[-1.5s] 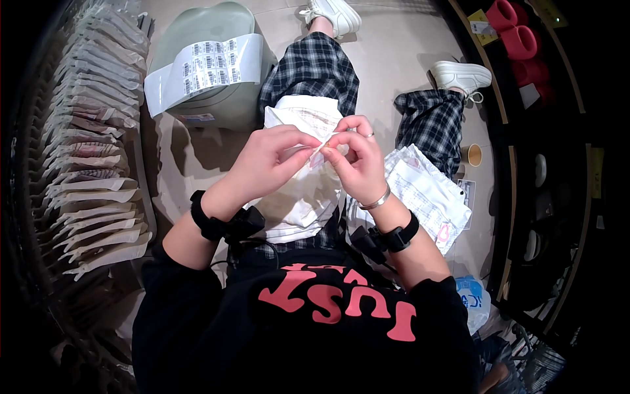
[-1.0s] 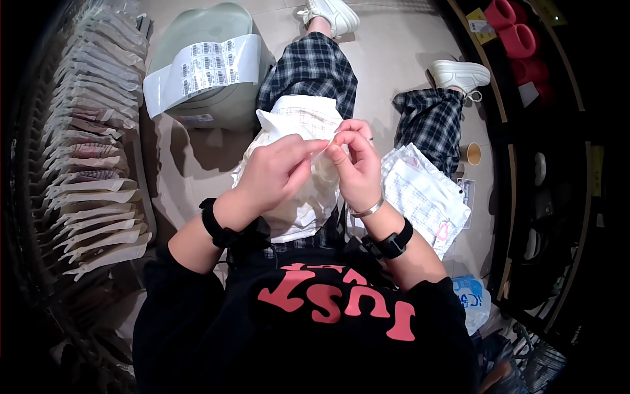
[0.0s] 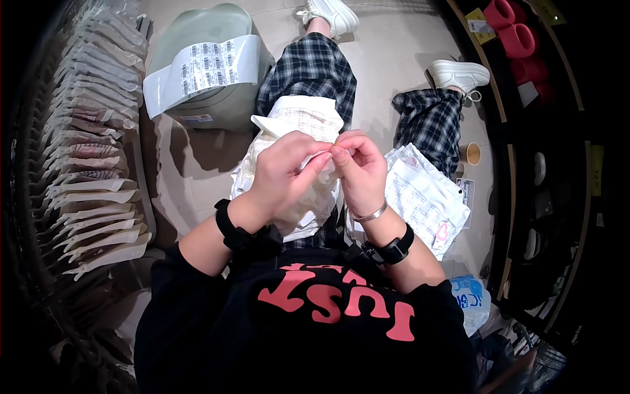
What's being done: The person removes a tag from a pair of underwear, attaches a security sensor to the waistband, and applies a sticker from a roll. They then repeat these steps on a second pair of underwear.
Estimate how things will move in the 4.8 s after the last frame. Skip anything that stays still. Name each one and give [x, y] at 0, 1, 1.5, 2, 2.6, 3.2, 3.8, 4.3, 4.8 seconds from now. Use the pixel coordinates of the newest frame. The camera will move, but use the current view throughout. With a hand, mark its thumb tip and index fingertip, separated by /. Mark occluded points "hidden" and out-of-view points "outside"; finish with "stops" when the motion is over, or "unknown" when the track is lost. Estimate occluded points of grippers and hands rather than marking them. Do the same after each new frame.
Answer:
cream plaid underwear: [293, 185] [299, 168] [283, 156] [295, 174] stops
barcode sticker sheet: [193, 73] [193, 73] [193, 73] [187, 76] [271, 131] [294, 154] [302, 157] [185, 69] [192, 73]
small barcode sticker: hidden hidden hidden hidden [315, 139] [310, 156] [316, 150] [335, 156] [353, 127]
left hand: [326, 157]/[327, 148] [270, 171]/[265, 156] [219, 123]/[217, 109] [196, 86]/[211, 95] [256, 175]/[274, 160] [273, 186]/[296, 174] [286, 183]/[303, 170] [187, 81]/[196, 91] [317, 136]/[314, 119]
right hand: [332, 152]/[337, 147] [353, 159]/[356, 152] [338, 124]/[332, 108] [312, 165]/[307, 155] [314, 152]/[316, 125] [317, 151]/[324, 139] [324, 143]/[333, 137] [343, 165]/[347, 155] [359, 149]/[363, 135]

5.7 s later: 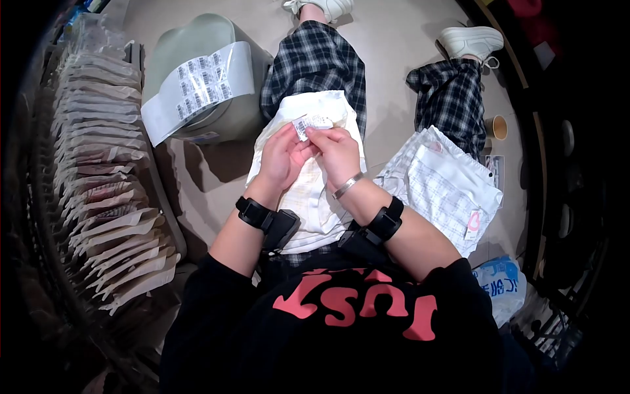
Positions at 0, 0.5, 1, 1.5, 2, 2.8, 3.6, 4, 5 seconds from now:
cream plaid underwear: [308, 187] [308, 187] [308, 187] [308, 187] [308, 187] [308, 187] [308, 187] [324, 171] [307, 169]
pink heart hang tag: [313, 125] [314, 126] [315, 125] [313, 128] [315, 118] hidden [318, 149] stops
gray security sensor: hidden hidden hidden hidden hidden hidden hidden [526, 200] [299, 191]
left hand: [293, 127]/[308, 120] [293, 128]/[306, 123] [302, 131]/[313, 127] [297, 118]/[311, 118] [309, 122]/[312, 110] [329, 138]/[329, 126] [330, 161]/[326, 145] [306, 125]/[311, 110] [289, 124]/[286, 117]
right hand: [310, 130]/[309, 136] [310, 129]/[310, 134] [308, 129]/[312, 143] [337, 174]/[341, 155] [501, 231]/[504, 228] [497, 232]/[499, 235] [493, 197]/[499, 201] [519, 216]/[525, 211] [333, 111]/[320, 95]

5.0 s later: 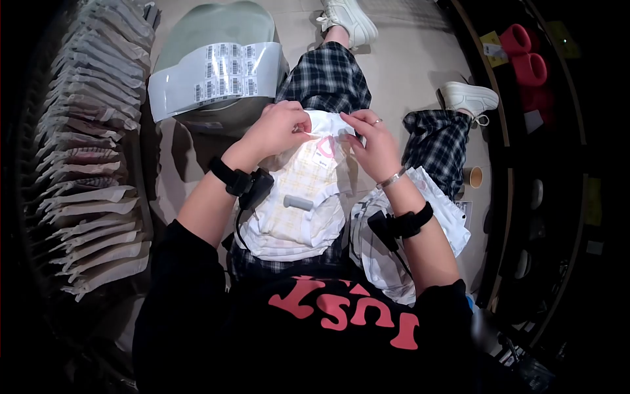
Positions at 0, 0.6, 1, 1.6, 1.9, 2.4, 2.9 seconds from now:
left hand: [304, 137]/[303, 130] [292, 148]/[287, 146] [290, 140]/[288, 135] [324, 132]/[323, 124] [327, 139]/[328, 131] [329, 130]/[325, 123] [330, 131]/[327, 130]
right hand: [349, 136]/[343, 119] [338, 163]/[331, 153] [344, 154]/[340, 148] [354, 164]/[341, 154] [355, 165]/[344, 157] [348, 147]/[349, 144] [340, 150]/[339, 145]

